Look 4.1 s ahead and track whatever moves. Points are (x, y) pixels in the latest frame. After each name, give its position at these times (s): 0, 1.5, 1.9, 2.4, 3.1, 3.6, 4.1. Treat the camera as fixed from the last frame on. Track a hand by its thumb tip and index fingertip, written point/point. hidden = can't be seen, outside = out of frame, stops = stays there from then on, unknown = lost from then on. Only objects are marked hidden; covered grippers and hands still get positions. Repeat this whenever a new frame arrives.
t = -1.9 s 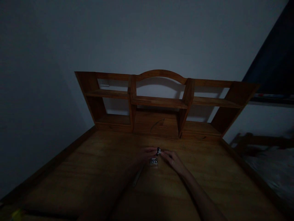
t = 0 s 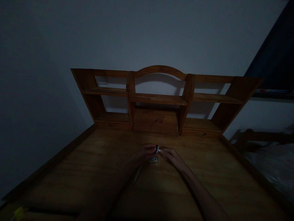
L-shaped metal socket wrench: (160, 151) (159, 154) (159, 156) (159, 155) (162, 155) (164, 149) (203, 176)
small dark metal socket: (157, 147) (156, 150) (156, 150) (157, 150) (157, 150) (157, 144) (148, 148)
left hand: (156, 150)/(157, 147) (155, 152)/(157, 151) (155, 153)/(157, 152) (156, 152)/(157, 151) (157, 152)/(157, 150) (153, 144)/(155, 144) (154, 165)/(155, 155)
right hand: (162, 151)/(165, 159) (161, 154)/(165, 161) (161, 156)/(163, 163) (160, 156)/(161, 162) (160, 161)/(160, 161) (165, 152)/(165, 155) (207, 189)/(199, 183)

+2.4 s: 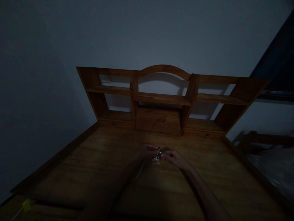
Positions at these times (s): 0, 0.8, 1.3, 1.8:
L-shaped metal socket wrench: (162, 154) (165, 154) (166, 148) (206, 177)
small dark metal socket: (159, 149) (159, 149) (160, 143) (151, 147)
left hand: (159, 152)/(159, 150) (159, 151)/(159, 150) (156, 143)/(158, 143) (156, 163)/(157, 154)
right hand: (163, 155)/(164, 162) (162, 160)/(163, 160) (168, 152)/(167, 154) (210, 189)/(202, 183)

